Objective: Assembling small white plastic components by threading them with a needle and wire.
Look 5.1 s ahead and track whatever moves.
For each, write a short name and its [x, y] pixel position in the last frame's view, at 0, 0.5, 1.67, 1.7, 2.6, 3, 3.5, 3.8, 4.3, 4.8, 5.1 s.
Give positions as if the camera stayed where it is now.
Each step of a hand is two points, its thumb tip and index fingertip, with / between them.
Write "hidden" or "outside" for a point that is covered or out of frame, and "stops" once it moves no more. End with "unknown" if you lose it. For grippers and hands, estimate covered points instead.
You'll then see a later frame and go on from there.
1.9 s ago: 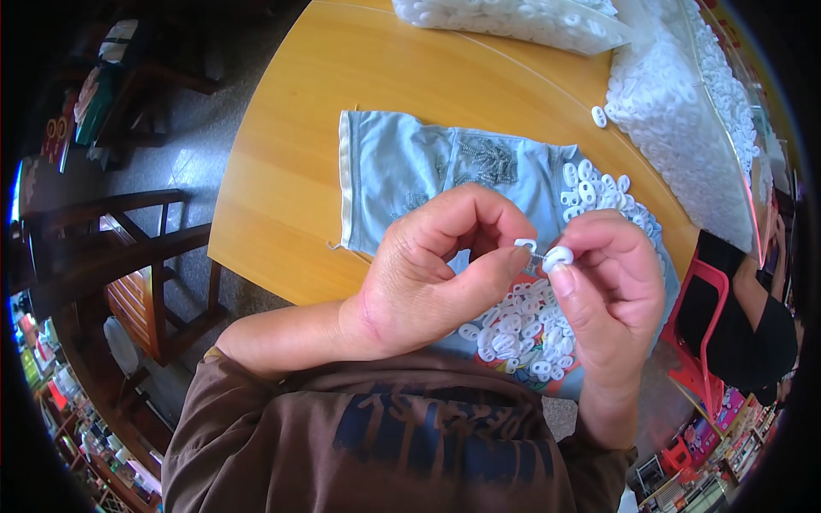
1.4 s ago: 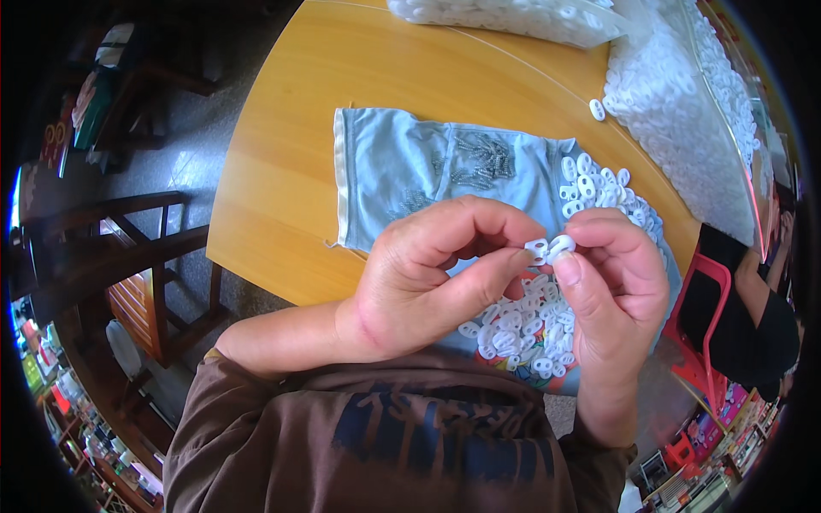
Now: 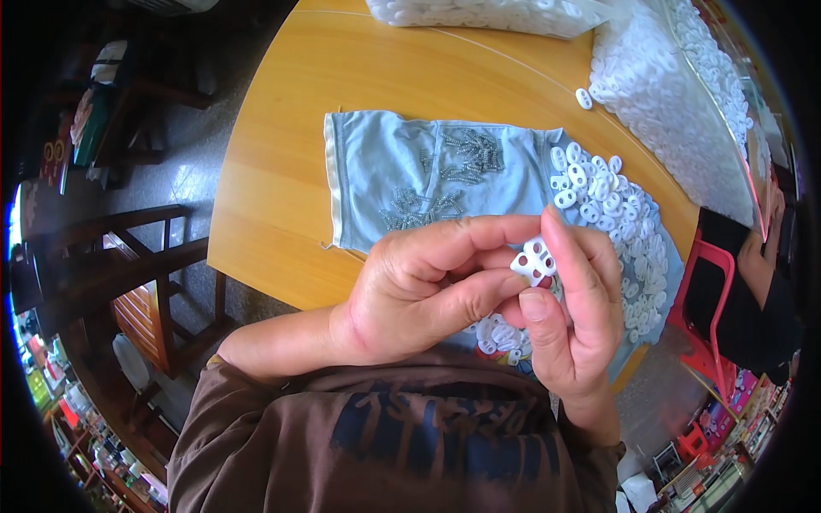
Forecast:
white cord-lock insert with spring: [526, 263] [525, 272] [521, 268] [522, 267] [153, 218] hidden hidden hidden hidden hidden hidden
white oval cord-lock shell: [541, 255] [538, 263] [531, 272] [532, 272] [156, 218] hidden hidden hidden hidden hidden hidden
white cord-lock insert: hidden hidden hidden hidden hidden hidden hidden hidden hidden [513, 256] [452, 235]
left hand: [510, 283]/[539, 217] [509, 290]/[534, 235] [506, 294]/[521, 266] [505, 291]/[520, 262] [154, 224]/[154, 215] [243, 229]/[240, 220] [163, 184]/[156, 166] [451, 274]/[482, 262] [507, 293]/[529, 268] [502, 273]/[513, 252] [442, 248]/[443, 229]
right hand: [535, 280]/[552, 208] [532, 290]/[536, 215] [539, 291]/[524, 232] [537, 286]/[526, 229] [531, 276]/[526, 248] [530, 284]/[529, 262] [550, 264]/[551, 255] [580, 262]/[579, 252] [571, 275]/[575, 260] [536, 249]/[540, 232] [475, 147]/[481, 133]

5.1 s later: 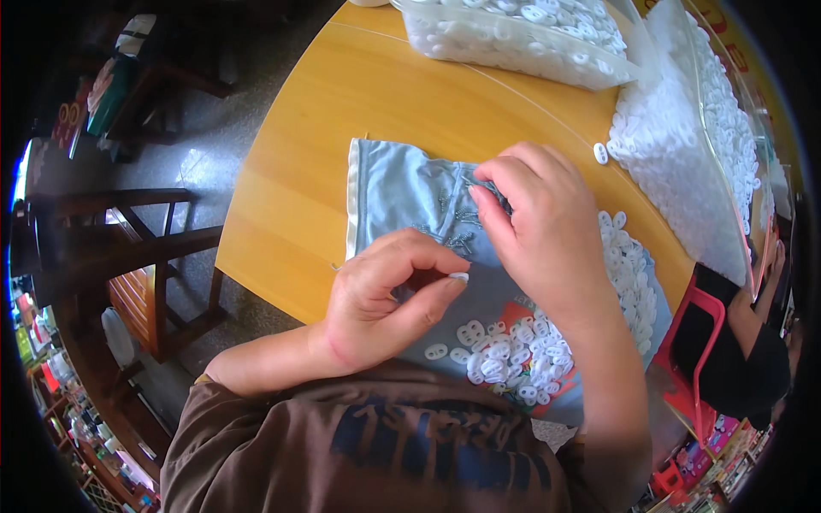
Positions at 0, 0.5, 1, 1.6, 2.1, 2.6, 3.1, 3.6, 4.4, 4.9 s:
white cord-lock insert: [459, 277] [393, 214] [402, 179] [402, 137] [395, 132] stops
light blue T-shirt: [494, 278] [494, 278] [494, 278] [492, 267] [490, 260] [486, 257] stops
left hand: [449, 288]/[452, 272] [392, 228]/[394, 211] [389, 185]/[393, 172] [394, 145]/[401, 136] [389, 137]/[395, 127] stops
right hand: [491, 193]/[499, 182] [487, 192]/[493, 186] [498, 191]/[500, 185] [504, 201]/[508, 192] [521, 202]/[521, 181] [538, 210]/[540, 202] [526, 224]/[539, 213] [534, 215]/[539, 211] [525, 184]/[530, 189] [532, 176]/[534, 175]

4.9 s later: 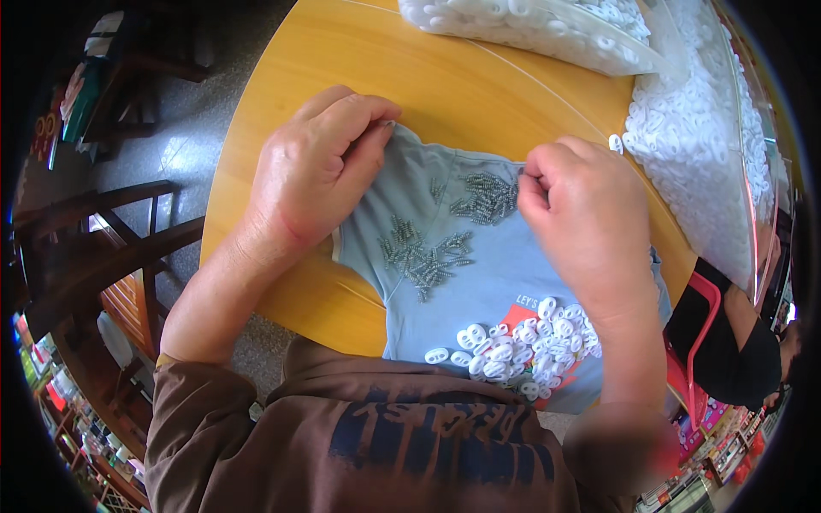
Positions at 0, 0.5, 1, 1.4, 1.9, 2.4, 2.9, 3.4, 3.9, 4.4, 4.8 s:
white cord-lock insert: [389, 123] [389, 123] [392, 123] [429, 161] [494, 275] [484, 270] [483, 263] [497, 284] [489, 279] stops
small metal spring: hidden hidden [529, 175] [530, 226] [511, 287] [499, 278] [490, 265] [505, 279] [504, 281] [500, 282] [499, 275]
light blue T-shirt: [499, 259] [496, 259] [496, 260] [490, 304] stops
left hand: [379, 131]/[386, 117] [380, 131]/[387, 118] [382, 131]/[390, 118] [405, 164]/[418, 145] [473, 291]/[495, 276] [469, 277]/[479, 270] [469, 262]/[467, 257] [469, 277]/[489, 274] [474, 284]/[481, 259] stops
right hand: [546, 173]/[548, 172] [533, 184]/[540, 179] [544, 187]/[549, 188] [538, 234]/[550, 225] [525, 295]/[539, 272] [510, 290]/[519, 258] [508, 261]/[513, 242] [513, 288]/[502, 280] [519, 288]/[507, 275] [515, 289]/[507, 280] [502, 286]/[507, 281]

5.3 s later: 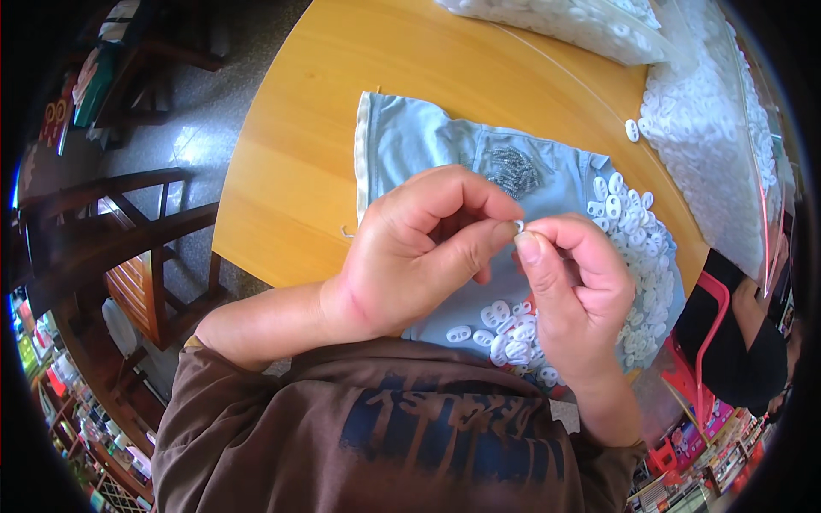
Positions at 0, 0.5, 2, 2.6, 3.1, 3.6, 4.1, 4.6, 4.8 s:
white cord-lock insert: [517, 227] [523, 232] [494, 209] [543, 260] [563, 263] [579, 281] [578, 281] [576, 278] [570, 276]
small metal spring: [523, 231] [540, 237] [510, 213] [561, 268] [577, 267] [592, 281] [592, 281] [591, 276] [584, 274]
white oval cord-lock shell: hidden hidden [616, 186] [624, 235] [616, 219] [611, 257] [601, 257] [586, 265] [586, 265]
white oval cord-lock shell: hidden hidden [608, 211] [597, 253] hidden hidden hidden hidden hidden
left hand: [505, 236]/[510, 217] [507, 236]/[516, 213] [482, 210]/[488, 189] [529, 256]/[552, 219] [556, 263]/[564, 244] [564, 281]/[575, 263] [561, 279]/[574, 261] [558, 269]/[573, 256] [553, 267]/[567, 253]
right hand: [525, 244]/[530, 241] [537, 252]/[542, 233] [624, 192]/[630, 174] [639, 235]/[625, 210] [618, 247]/[627, 229] [636, 269]/[621, 234] [625, 267]/[613, 235] [595, 271]/[580, 239] [604, 264]/[585, 236]

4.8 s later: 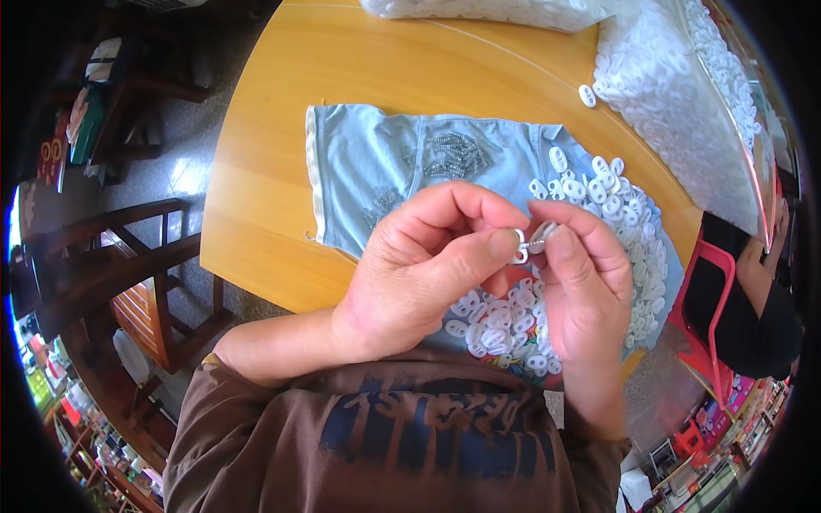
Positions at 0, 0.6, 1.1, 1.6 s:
white oval cord-lock shell: [543, 236] [556, 242] [555, 243] [563, 239]
right hand: [561, 232]/[538, 206] [579, 233]/[557, 208] [572, 240]/[561, 212] [581, 234]/[568, 207]

